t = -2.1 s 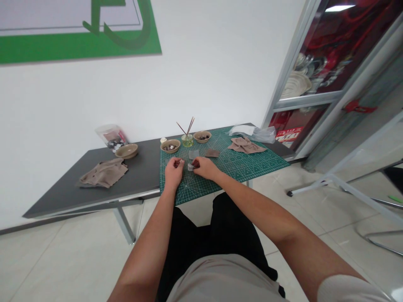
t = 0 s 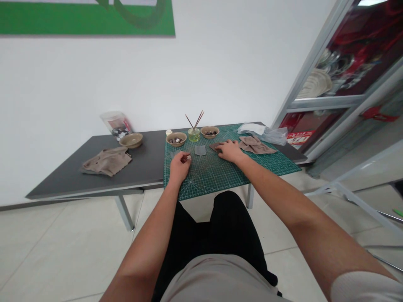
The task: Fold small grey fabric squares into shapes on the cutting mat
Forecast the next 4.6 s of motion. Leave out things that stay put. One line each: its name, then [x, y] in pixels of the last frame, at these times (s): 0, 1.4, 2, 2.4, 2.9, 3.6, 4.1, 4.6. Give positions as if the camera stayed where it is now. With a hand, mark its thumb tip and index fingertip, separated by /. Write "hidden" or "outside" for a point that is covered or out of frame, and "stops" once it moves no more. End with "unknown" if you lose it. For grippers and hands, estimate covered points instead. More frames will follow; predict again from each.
brownish-grey fabric square: [215, 148] hidden [199, 159] [196, 159] [195, 160] [200, 163] [203, 159] [202, 159]
left hand: [190, 160]/[190, 155] [192, 160]/[192, 161] [191, 157]/[189, 153] [195, 160]/[193, 160] [194, 162]/[192, 164] [194, 163]/[194, 163] stops
right hand: [219, 153]/[216, 149] [197, 164]/[190, 157] [202, 160]/[198, 153] [200, 163]/[194, 156] [198, 165]/[191, 157] [198, 164]/[196, 161] stops

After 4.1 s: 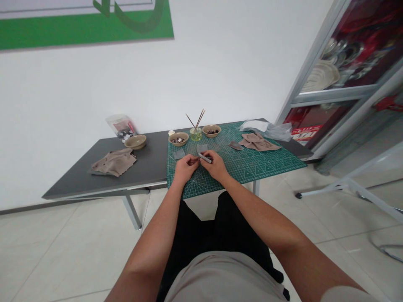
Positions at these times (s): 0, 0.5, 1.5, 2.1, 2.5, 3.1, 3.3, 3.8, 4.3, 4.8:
brownish-grey fabric square: [205, 158] [204, 158] [203, 157] [203, 158] [202, 163] stops
left hand: [199, 162]/[199, 162] [198, 162]/[198, 161] [199, 162]/[197, 164] [191, 155]/[189, 153] [191, 155]/[188, 154] [199, 165]/[202, 160] [198, 165]/[203, 160] [196, 166]/[201, 157] [196, 166]/[202, 160] [196, 166]/[202, 161]
right hand: [201, 160]/[202, 159] [200, 161]/[200, 161] [201, 161]/[199, 160] [201, 161]/[201, 160] [202, 161]/[202, 155] [203, 162]/[201, 159] [206, 166]/[203, 165] stops

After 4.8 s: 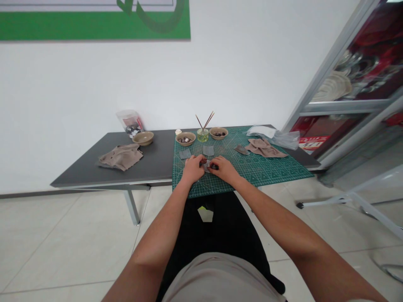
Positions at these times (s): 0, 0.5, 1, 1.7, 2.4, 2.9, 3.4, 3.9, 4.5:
brownish-grey fabric square: [207, 167] [206, 166] [211, 165] [222, 144] hidden hidden [225, 150] stops
grey fabric square: [208, 150] [208, 150] [208, 150] [208, 150] [208, 151] [211, 146] [206, 158] [201, 160] [203, 159]
left hand: [201, 167]/[208, 162] [200, 165]/[207, 162] [209, 167]/[208, 167] [199, 157]/[199, 154] [196, 157]/[196, 153] [197, 154]/[195, 157] [202, 160]/[201, 159] stops
right hand: [208, 169]/[210, 169] [207, 170]/[207, 170] [208, 172]/[212, 159] [230, 144]/[225, 143] [209, 155]/[207, 147] [214, 147]/[214, 147] [205, 163]/[202, 156] [204, 166]/[197, 158] [206, 165]/[200, 155]

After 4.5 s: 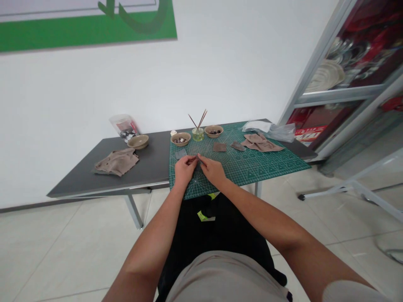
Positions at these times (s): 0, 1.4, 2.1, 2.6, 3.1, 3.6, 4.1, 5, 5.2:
grey fabric square: [198, 159] [199, 159] [204, 158] [208, 159] [205, 161] [204, 164] [204, 164] [202, 164] [200, 161]
left hand: [197, 159]/[196, 159] [196, 158]/[195, 159] [200, 162]/[199, 159] [199, 161]/[201, 157] [198, 162]/[201, 160] [198, 162]/[199, 160] [197, 160]/[197, 157] [195, 158]/[192, 157] [192, 156]/[189, 155]
right hand: [202, 164]/[196, 155] [202, 163]/[195, 157] [203, 162]/[205, 162] [204, 160]/[206, 157] [202, 160]/[201, 159] [203, 161]/[200, 160] [202, 162]/[201, 160] [202, 158]/[205, 158] [203, 156]/[205, 157]

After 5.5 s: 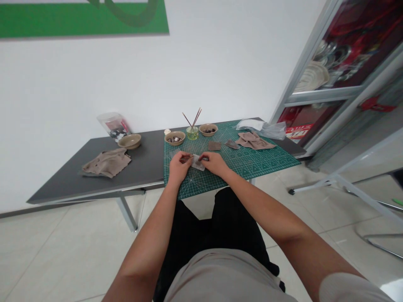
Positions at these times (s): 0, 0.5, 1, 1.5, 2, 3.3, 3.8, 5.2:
grey fabric square: [198, 163] [198, 163] [196, 163] [198, 164] [197, 162] [199, 156] [204, 154] [198, 148]
left hand: [192, 158]/[190, 157] [196, 165]/[197, 165] [191, 166]/[197, 161] [191, 166]/[197, 160] [191, 165]/[198, 160] [189, 158]/[187, 157] [189, 160]/[189, 155] [172, 155]/[171, 155]
right hand: [201, 161]/[198, 161] [197, 164]/[197, 163] [197, 167]/[196, 168] [199, 165]/[198, 166] [199, 166]/[197, 166] [201, 160]/[200, 149] [206, 158]/[206, 153] [174, 158]/[173, 152]

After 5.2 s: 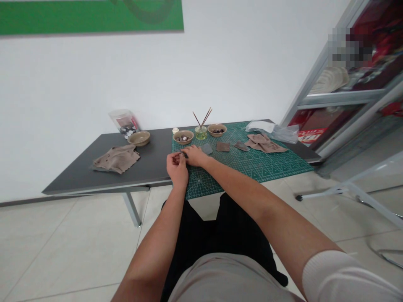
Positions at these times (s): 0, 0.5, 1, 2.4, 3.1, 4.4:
grey fabric square: [184, 154] [197, 148] [212, 154] [204, 155] stops
left hand: [181, 154]/[179, 154] [183, 154]/[179, 153] [195, 157]/[192, 155] [200, 161]/[199, 161] stops
right hand: [182, 157]/[181, 151] [194, 147]/[195, 147] [208, 150]/[205, 151] [201, 155]/[202, 156] stops

